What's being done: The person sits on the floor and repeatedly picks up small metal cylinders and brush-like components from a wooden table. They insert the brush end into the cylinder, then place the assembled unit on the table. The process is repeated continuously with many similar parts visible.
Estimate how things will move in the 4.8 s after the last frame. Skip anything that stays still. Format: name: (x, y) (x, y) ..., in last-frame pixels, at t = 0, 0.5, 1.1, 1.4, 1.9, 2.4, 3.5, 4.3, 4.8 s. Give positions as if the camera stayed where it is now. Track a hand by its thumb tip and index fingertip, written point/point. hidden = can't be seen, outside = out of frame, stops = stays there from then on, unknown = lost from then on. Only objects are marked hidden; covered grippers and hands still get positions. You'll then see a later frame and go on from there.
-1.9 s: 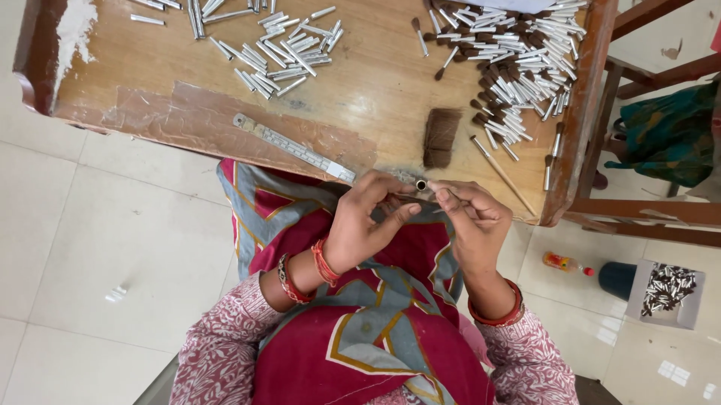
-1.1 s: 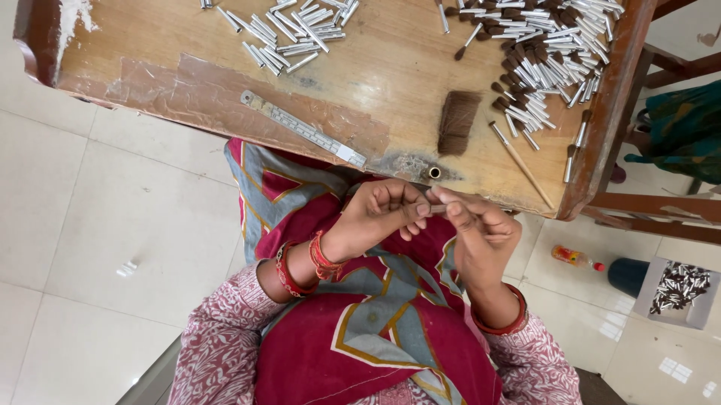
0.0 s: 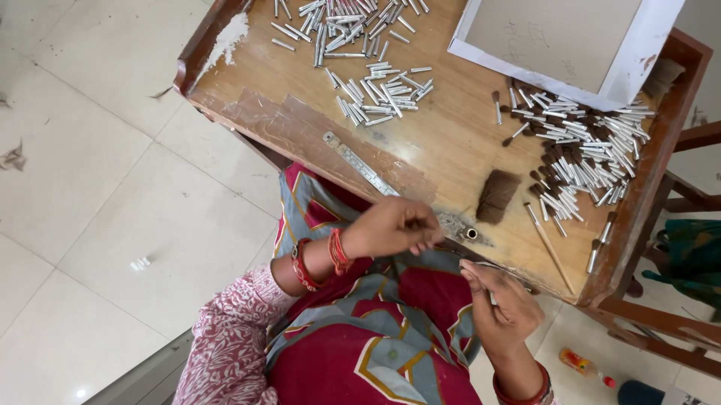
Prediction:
small tuft of brown bristles: (491, 295) (499, 297) (503, 305) (501, 302) (502, 304) (505, 300) (501, 298) (496, 302) (500, 293)
left hand: (436, 237)/(435, 238) (375, 94)/(378, 93) (362, 92)/(359, 92) (365, 96)/(367, 93) (358, 107)/(377, 106) (357, 120)/(385, 98) (396, 384)/(392, 382) outside (400, 340)/(426, 343)
right hand: (469, 271)/(469, 261) (478, 272)/(480, 261) (483, 279)/(483, 269) (481, 278)/(482, 269) (480, 281)/(479, 273) (483, 274)/(484, 265) (477, 272)/(480, 260) (474, 276)/(473, 268) (478, 276)/(477, 263)

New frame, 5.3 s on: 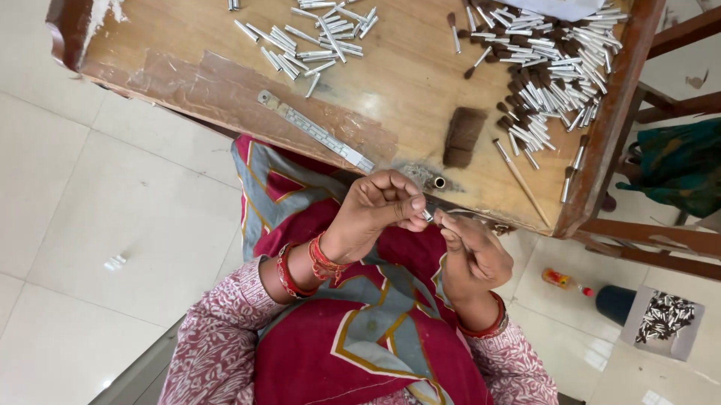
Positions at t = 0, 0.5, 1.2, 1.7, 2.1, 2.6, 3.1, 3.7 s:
small silver metal ferrule: (426, 215) (432, 221) (427, 214) (430, 219) (429, 220) (431, 224) (436, 219) (441, 214)
left hand: (414, 203)/(416, 197) (420, 210)/(424, 206) (415, 203)/(415, 200) (419, 211)/(419, 208) (416, 213)/(415, 206) (416, 215)/(420, 211) (419, 213)/(421, 207) (428, 207)/(429, 201)
right hand: (447, 226)/(449, 216) (447, 227)/(451, 217) (439, 224)/(439, 209) (438, 230)/(440, 208) (434, 241)/(458, 198) (445, 238)/(449, 220) (426, 246)/(454, 216) (463, 253)/(511, 230)

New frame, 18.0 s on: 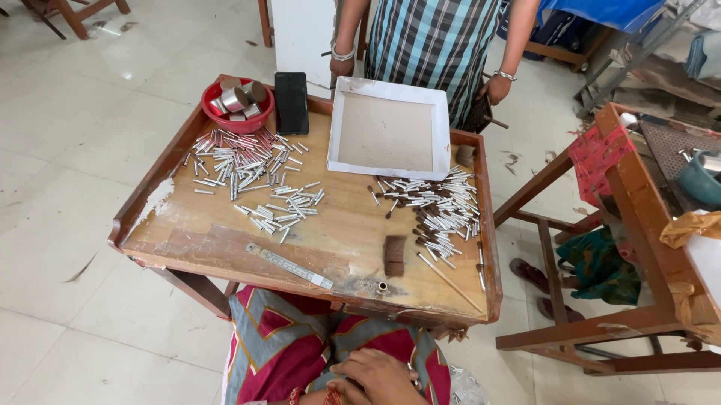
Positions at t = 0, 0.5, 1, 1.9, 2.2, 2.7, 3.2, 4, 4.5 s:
small silver metal ferrule: hidden hidden hidden hidden (401, 366) (399, 361) (367, 316) (365, 277) (373, 286)
thin wooden stick with metal tip: (449, 282) (449, 282) (449, 282) (449, 282) (449, 282) (459, 284) (452, 297) (410, 326) (406, 320)
right hand: (337, 388)/(337, 373) (341, 390)/(336, 363) (394, 376)/(424, 315) outside/(458, 339) unknown

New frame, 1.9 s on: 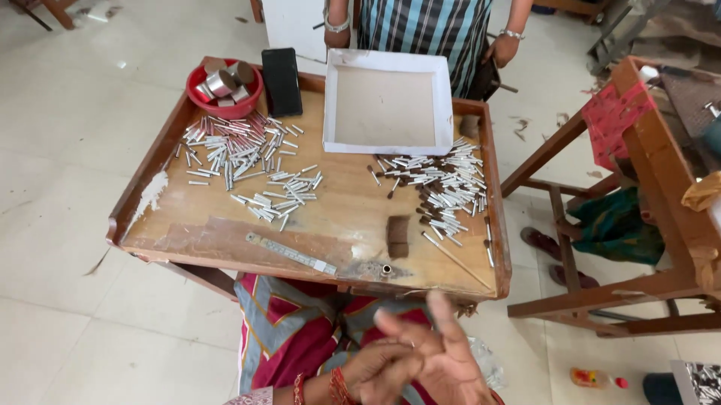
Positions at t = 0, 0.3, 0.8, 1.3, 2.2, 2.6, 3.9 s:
small silver metal ferrule: hidden (408, 332) (405, 328) (370, 287) (365, 248) (374, 258) (390, 277)
thin wooden stick with metal tip: (456, 260) (456, 260) (462, 250) (456, 264) (413, 295) (409, 290) (453, 263)
left hand: (410, 347)/(413, 353) (404, 343)/(408, 342) (403, 331)/(404, 328) (371, 295)/(372, 291) (360, 251)/(362, 245) (371, 262)/(370, 255) (387, 290)/(389, 280)

